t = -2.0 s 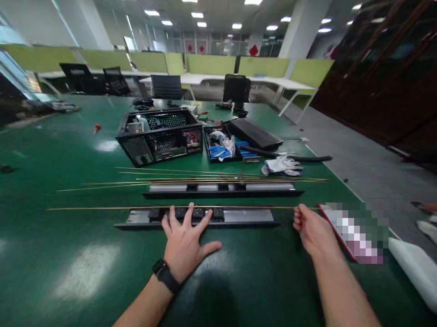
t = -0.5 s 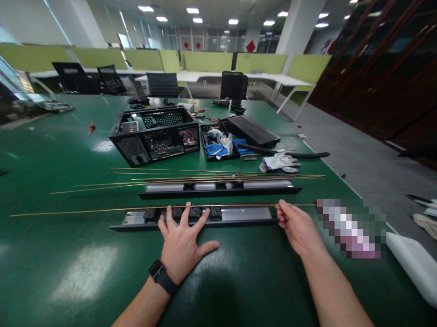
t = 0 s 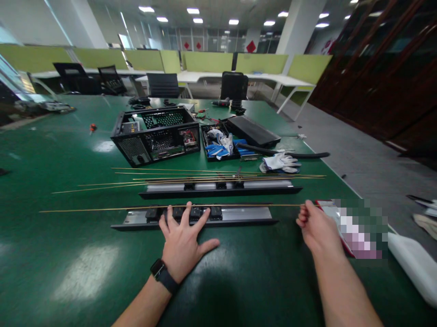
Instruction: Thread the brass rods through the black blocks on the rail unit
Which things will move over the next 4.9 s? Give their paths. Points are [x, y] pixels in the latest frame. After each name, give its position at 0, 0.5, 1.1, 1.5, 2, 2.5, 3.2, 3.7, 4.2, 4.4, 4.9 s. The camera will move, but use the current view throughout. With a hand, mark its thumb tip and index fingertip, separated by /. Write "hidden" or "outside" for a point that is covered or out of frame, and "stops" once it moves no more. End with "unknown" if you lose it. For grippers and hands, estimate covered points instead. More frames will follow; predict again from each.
long thin brass rod: [191, 206] [195, 206] [178, 208] [180, 207] [195, 205] [209, 205] [175, 206] [196, 205] [199, 206] [179, 205] [177, 207]
right hand: [301, 197]/[304, 206] [304, 196]/[305, 205] [275, 199]/[275, 206] [275, 199]/[275, 206] [297, 197]/[296, 204] [307, 197]/[308, 203] [268, 198]/[266, 206] [297, 197]/[298, 203] [301, 197]/[302, 203] [279, 199]/[279, 204] [278, 198]/[278, 203]

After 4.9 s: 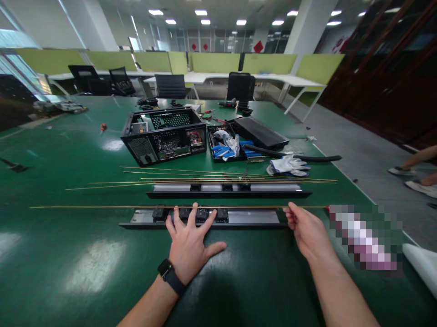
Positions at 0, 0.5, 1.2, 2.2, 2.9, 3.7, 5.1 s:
long thin brass rod: [183, 207] [184, 207] [185, 207] [161, 207] [157, 206] [160, 207] hidden

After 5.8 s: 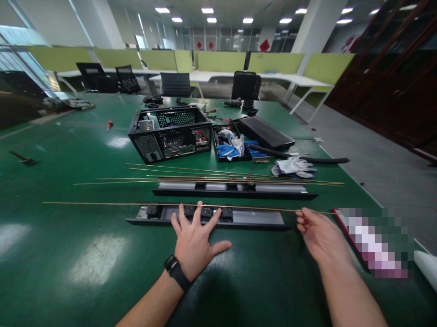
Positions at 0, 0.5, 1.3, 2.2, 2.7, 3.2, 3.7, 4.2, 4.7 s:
long thin brass rod: [188, 205] [180, 206] [186, 205] [198, 206] [218, 207] [196, 206] [178, 205] [193, 206] [193, 206]
left hand: [227, 241]/[219, 209] [226, 240]/[219, 209] [190, 223]/[191, 208] [186, 215]/[189, 202] stops
right hand: [299, 208]/[304, 210] [285, 204]/[290, 209] [289, 205]/[292, 209] [308, 206]/[311, 209] [332, 210]/[336, 212] [304, 205]/[308, 211] [289, 204]/[288, 212] [298, 204]/[301, 210] unknown

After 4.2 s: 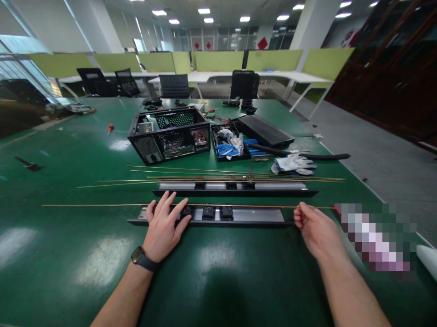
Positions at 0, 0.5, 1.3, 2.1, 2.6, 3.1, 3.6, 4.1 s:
left hand: [186, 215]/[187, 200] [185, 215]/[187, 201] [186, 215]/[186, 199] [212, 218]/[209, 198] [221, 219]/[221, 201] [234, 219]/[232, 207] [234, 220]/[233, 202] [233, 227]/[235, 215]

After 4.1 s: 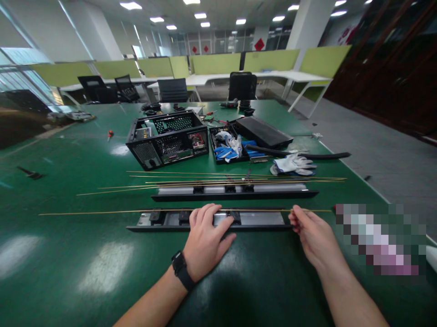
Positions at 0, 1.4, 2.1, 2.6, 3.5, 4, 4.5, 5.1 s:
long thin brass rod: [189, 210] [200, 210] [190, 210] [184, 210] [195, 210] [211, 209] [185, 211] [196, 210]
small black block: [157, 217] [169, 217] [159, 217] [152, 218] [153, 218] [153, 218] [149, 218] [156, 219]
left hand: [231, 232]/[233, 220] [255, 256]/[244, 217] [250, 254]/[244, 218] stops
right hand: [292, 204]/[291, 212] [307, 202]/[309, 210] [294, 204]/[296, 211] [287, 204]/[287, 212] [305, 203]/[306, 209] [324, 205]/[326, 212] [290, 203]/[291, 210] [301, 202]/[301, 209]

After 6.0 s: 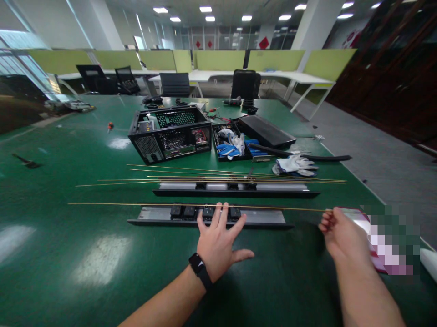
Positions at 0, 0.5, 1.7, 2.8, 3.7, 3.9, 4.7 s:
long thin brass rod: [217, 206] [196, 205] [184, 206] stops
right hand: [329, 206]/[330, 211] [300, 205]/[300, 209] [291, 201]/[287, 209] [288, 202]/[285, 209] stops

